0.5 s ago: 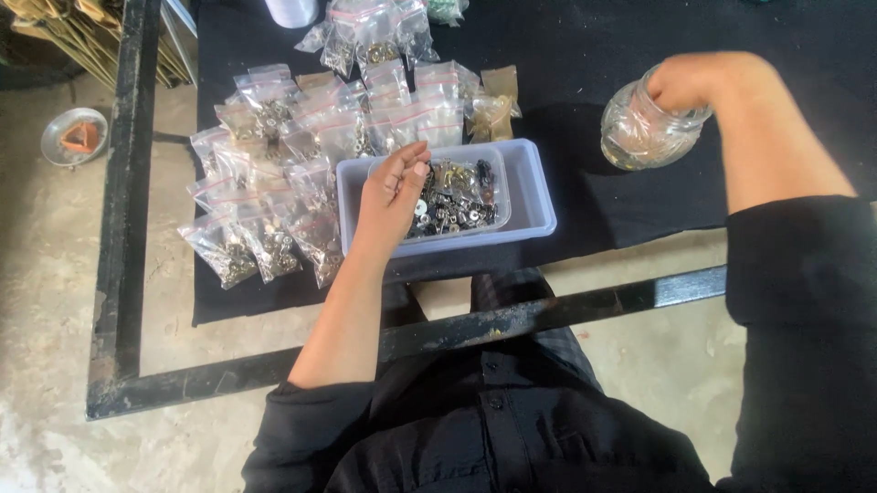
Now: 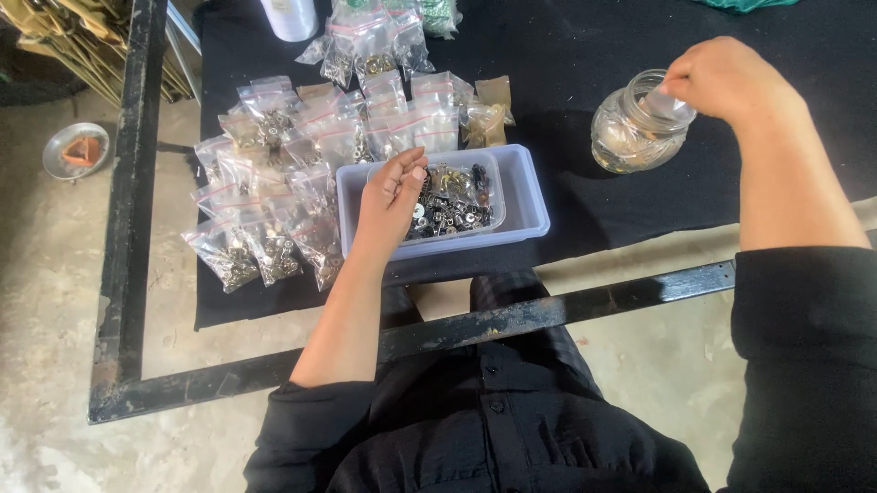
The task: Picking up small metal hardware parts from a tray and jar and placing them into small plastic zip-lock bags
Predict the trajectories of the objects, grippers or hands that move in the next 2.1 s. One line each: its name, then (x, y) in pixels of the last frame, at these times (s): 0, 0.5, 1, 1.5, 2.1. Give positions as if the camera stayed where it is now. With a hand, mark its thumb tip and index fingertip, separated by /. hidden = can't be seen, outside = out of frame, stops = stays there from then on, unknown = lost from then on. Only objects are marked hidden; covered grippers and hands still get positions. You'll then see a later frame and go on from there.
small empty clear zip-lock bag: (666, 104) (623, 89) (458, 166) (445, 169) (471, 181)
left hand: (419, 171)/(422, 150) (424, 171)/(428, 150) (422, 178)/(433, 173) (437, 185)/(439, 183) (480, 202)/(475, 196)
right hand: (669, 84)/(670, 91) (639, 89)/(644, 79) (480, 158)/(467, 144) (465, 175)/(459, 158) (488, 183)/(487, 182)

